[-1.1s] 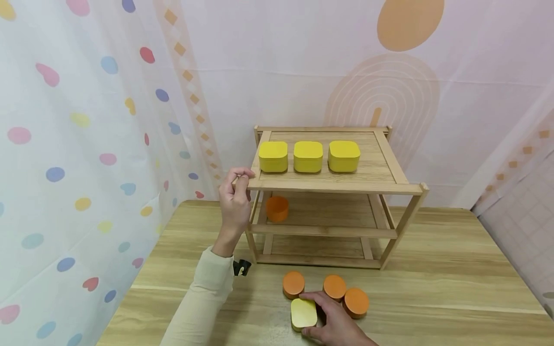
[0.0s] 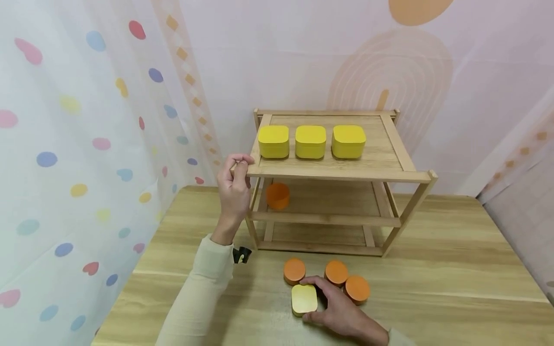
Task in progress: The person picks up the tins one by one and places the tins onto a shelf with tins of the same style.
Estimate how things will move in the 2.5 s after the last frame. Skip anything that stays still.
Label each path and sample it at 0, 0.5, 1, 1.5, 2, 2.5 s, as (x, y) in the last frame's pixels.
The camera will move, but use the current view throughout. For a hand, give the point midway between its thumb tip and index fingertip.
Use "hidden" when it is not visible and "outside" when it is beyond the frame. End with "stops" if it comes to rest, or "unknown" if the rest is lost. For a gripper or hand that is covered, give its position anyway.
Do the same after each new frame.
yellow square tin: (304, 300) (303, 300) (304, 299) (310, 290) (317, 264) (333, 241)
right hand: (287, 297) (287, 296) (287, 296) (293, 287) (301, 261) (319, 237)

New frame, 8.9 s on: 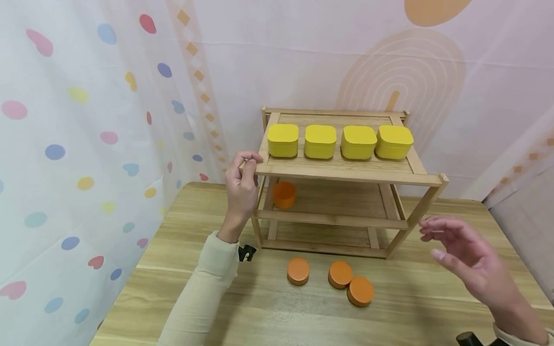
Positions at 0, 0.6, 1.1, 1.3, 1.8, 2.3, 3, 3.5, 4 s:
right hand: (415, 238) (372, 265) (355, 275) (351, 279) (348, 283) stops

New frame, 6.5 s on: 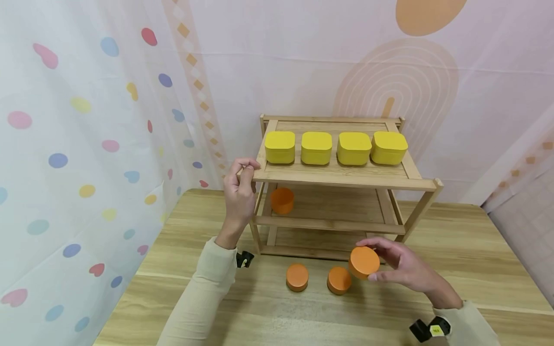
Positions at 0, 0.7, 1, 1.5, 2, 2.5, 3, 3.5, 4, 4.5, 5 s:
orange round tin: (364, 262) (353, 245) (341, 239) (325, 222) (315, 211) (312, 204) stops
right hand: (351, 258) (342, 252) (333, 250) (317, 233) (305, 220) (301, 212) (298, 212) (298, 211) (298, 211) (302, 207) (312, 214)

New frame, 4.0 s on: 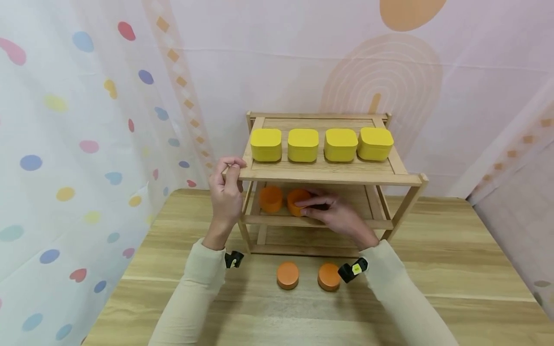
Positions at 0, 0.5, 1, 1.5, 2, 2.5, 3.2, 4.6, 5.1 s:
right hand: (287, 209) (290, 205) (300, 213) (307, 239) (314, 255) (320, 262) (319, 270) (318, 283) (318, 284)

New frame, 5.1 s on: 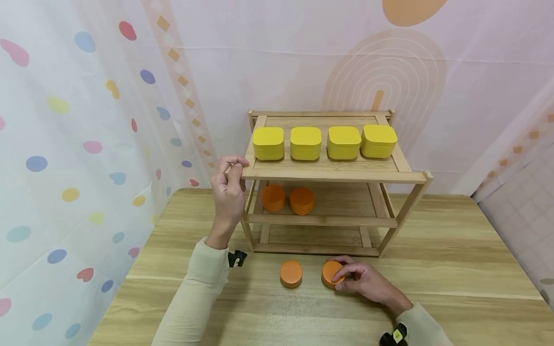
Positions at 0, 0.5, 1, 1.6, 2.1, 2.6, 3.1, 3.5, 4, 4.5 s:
orange round tin: (333, 274) (333, 274) (333, 274) (333, 275) (330, 273) (330, 268) (333, 253) (334, 244) (334, 226) (330, 211)
right hand: (322, 283) (322, 282) (322, 282) (322, 282) (321, 282) (322, 277) (325, 264) (326, 257) (326, 239) (320, 221)

